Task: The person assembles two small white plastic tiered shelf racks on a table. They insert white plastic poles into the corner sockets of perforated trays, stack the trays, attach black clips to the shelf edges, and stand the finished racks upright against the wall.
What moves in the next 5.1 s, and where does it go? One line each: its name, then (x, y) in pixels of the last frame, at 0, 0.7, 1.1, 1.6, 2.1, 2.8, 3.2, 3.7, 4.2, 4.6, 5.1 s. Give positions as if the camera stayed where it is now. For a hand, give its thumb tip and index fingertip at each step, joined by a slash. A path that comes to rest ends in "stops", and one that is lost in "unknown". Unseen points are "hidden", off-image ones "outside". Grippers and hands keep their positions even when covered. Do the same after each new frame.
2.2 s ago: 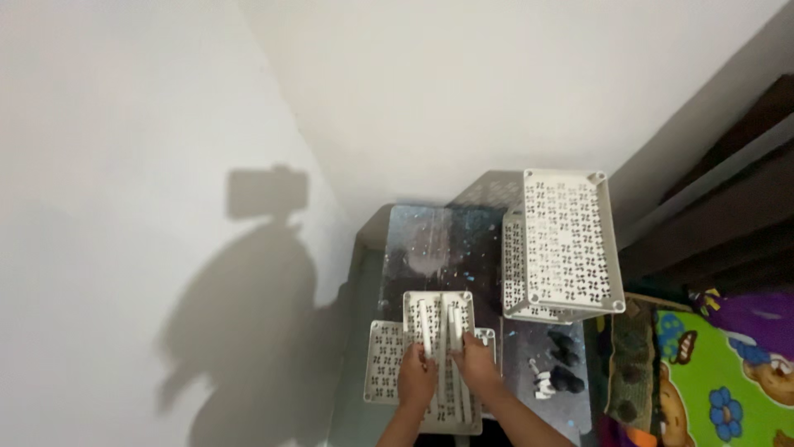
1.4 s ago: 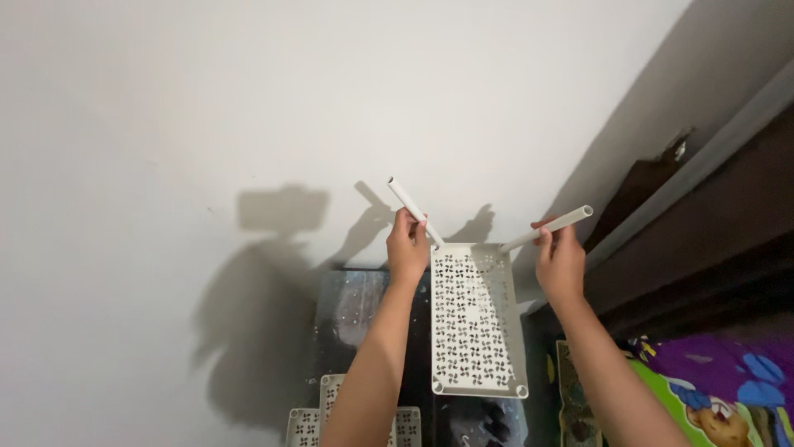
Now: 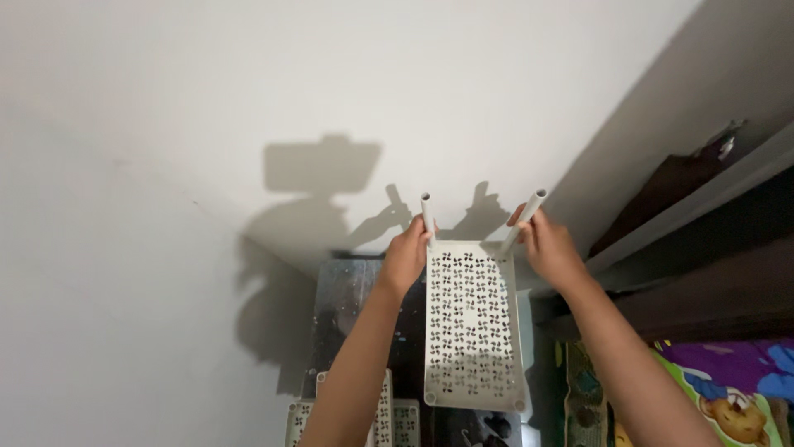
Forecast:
white plastic pole: (429, 221) (470, 198) stops
white plastic pole: (521, 223) (562, 206) stops
white plastic pole: hidden hidden (356, 416) (409, 372) (457, 377) (459, 372) (461, 369) (471, 368) (462, 376) (456, 381) (456, 381)
white plastic pole: hidden hidden (372, 429) outside outside outside (626, 429) (609, 415) (600, 414) (564, 423) (564, 423)
left hand: (426, 232)/(430, 223) (369, 387)/(363, 379) (356, 435)/(352, 428) (424, 379)/(419, 364) (453, 373)/(451, 354) (456, 374)/(452, 360) (456, 374)/(459, 359) (469, 378)/(471, 355) (442, 365)/(446, 376) (388, 378)/(374, 364) (333, 433)/(329, 426)
right hand: (521, 223)/(517, 220) (432, 393)/(432, 391) (379, 422)/(386, 415) (604, 422)/(600, 415) (594, 402)/(596, 392) (612, 379)/(607, 372) (663, 402)/(599, 384) (636, 403)/(576, 397) (613, 382)/(569, 402) (569, 417)/(573, 415) (402, 442)/(409, 446)

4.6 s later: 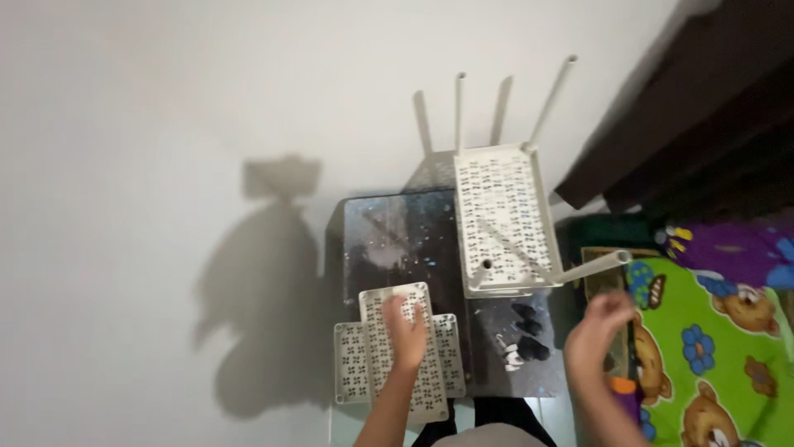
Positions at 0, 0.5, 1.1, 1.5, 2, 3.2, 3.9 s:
white perforated tray: (403, 353) (411, 339) (495, 149) (525, 143) (531, 138) (520, 139) (511, 138)
left hand: (420, 301)/(405, 293) (382, 363)/(377, 359) (437, 231)/(422, 199) (486, 184)/(466, 172) (484, 180)/(472, 172) (474, 184)/(469, 173) (491, 19)/(475, 44)
right hand: (594, 294)/(598, 293) (446, 358)/(453, 361) (586, 235)/(582, 238) (590, 182)/(581, 182) (596, 174)/(585, 176) (584, 181)/(572, 183) (559, 11)/(555, 34)

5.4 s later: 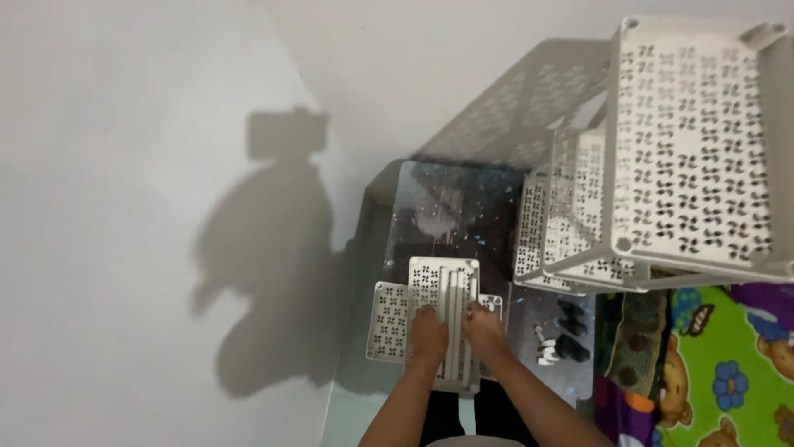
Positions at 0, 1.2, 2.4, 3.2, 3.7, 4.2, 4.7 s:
white plastic pole: (443, 317) outside outside outside outside stops
white plastic pole: (470, 320) outside outside outside outside stops
left hand: (442, 325)/(432, 315) (601, 119)/(597, 67) outside outside (644, 2)/outside (461, 317)/(452, 310) (468, 333)/(458, 333)
right hand: (463, 313)/(467, 307) outside outside outside outside (486, 311)/(490, 303) (463, 325)/(465, 327)

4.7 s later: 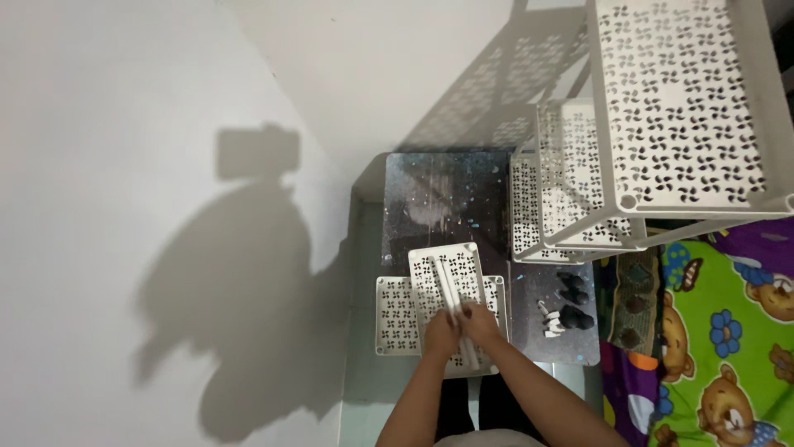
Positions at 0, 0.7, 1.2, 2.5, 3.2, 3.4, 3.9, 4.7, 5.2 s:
white plastic pole: (449, 304) (624, 122) (683, 129) (669, 145) (742, 137) stops
white plastic pole: (460, 310) outside outside outside outside outside outside stops
white perforated tray: (452, 308) (452, 308) (452, 308) (452, 308) (453, 302) (453, 303) (508, 229) hidden hidden
left hand: (460, 318)/(451, 319) (627, 174)/(616, 182) (654, 145)/(647, 177) (610, 177)/(620, 181) (428, 337)/(418, 325) (424, 333)/(418, 327) (421, 300)/(393, 255) unknown
right hand: (454, 311)/(457, 312) outside outside outside (487, 336)/(497, 328) (490, 332)/(495, 324) (576, 314)/(581, 272) unknown

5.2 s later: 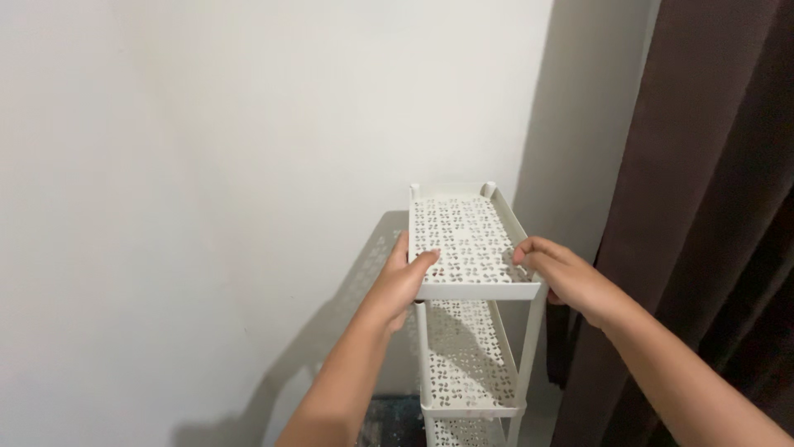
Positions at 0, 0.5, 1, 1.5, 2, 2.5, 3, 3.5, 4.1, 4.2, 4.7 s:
white perforated tray: (466, 240) (478, 255) (459, 284) (461, 297) (472, 263) (450, 232) (416, 243) (416, 243) hidden hidden hidden
left hand: (438, 254)/(420, 232) (455, 221)/(417, 197) (434, 210)/(420, 225) (424, 224)/(420, 236) (452, 168)/(453, 176) (470, 251)/(458, 251) (419, 242)/(439, 229) outside outside outside outside
right hand: (528, 258)/(515, 269) (517, 206)/(524, 189) (460, 196)/(469, 221) (456, 221)/(466, 236) (477, 178)/(491, 190) (474, 236)/(465, 234) (477, 249)/(475, 232) outside outside outside outside

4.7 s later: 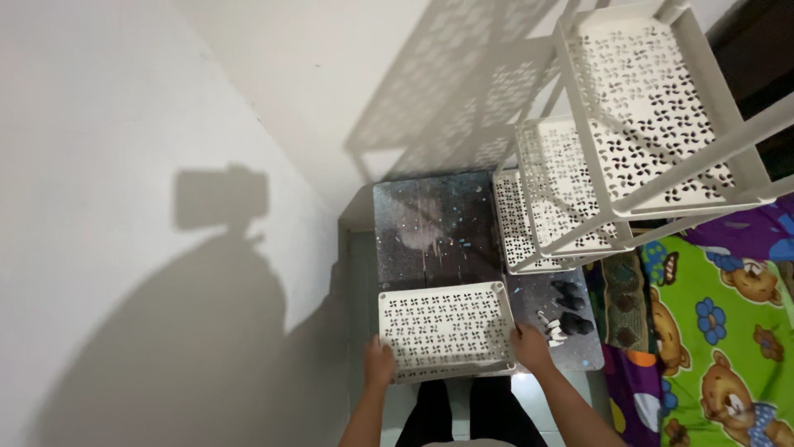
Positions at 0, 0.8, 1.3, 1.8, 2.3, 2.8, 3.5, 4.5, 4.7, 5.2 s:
white perforated tray: (445, 328) (421, 292) (413, 301) (420, 278) (420, 289) (436, 293) (507, 346) (456, 344) (437, 345) (433, 338)
black plastic caster wheel: (583, 327) (583, 327) (583, 327) (583, 327) (583, 327) (586, 320) (590, 312) (522, 343) (487, 359) (443, 365)
left hand: (389, 337)/(387, 329) (350, 320)/(364, 329) (351, 339)/(370, 348) (354, 328)/(345, 306) (461, 360)/(443, 311) (446, 304)/(437, 283) (486, 302)/(489, 299) (420, 317)/(441, 312) (395, 318)/(411, 309) (407, 325)/(413, 312)
right hand: (509, 323)/(508, 321) (484, 261)/(480, 238) (461, 255)/(457, 232) (494, 287)/(500, 253) (479, 303)/(489, 271) (554, 301)/(561, 287) (581, 312)/(595, 300) (521, 352)/(517, 335) (483, 365)/(481, 347) (434, 369)/(441, 347)

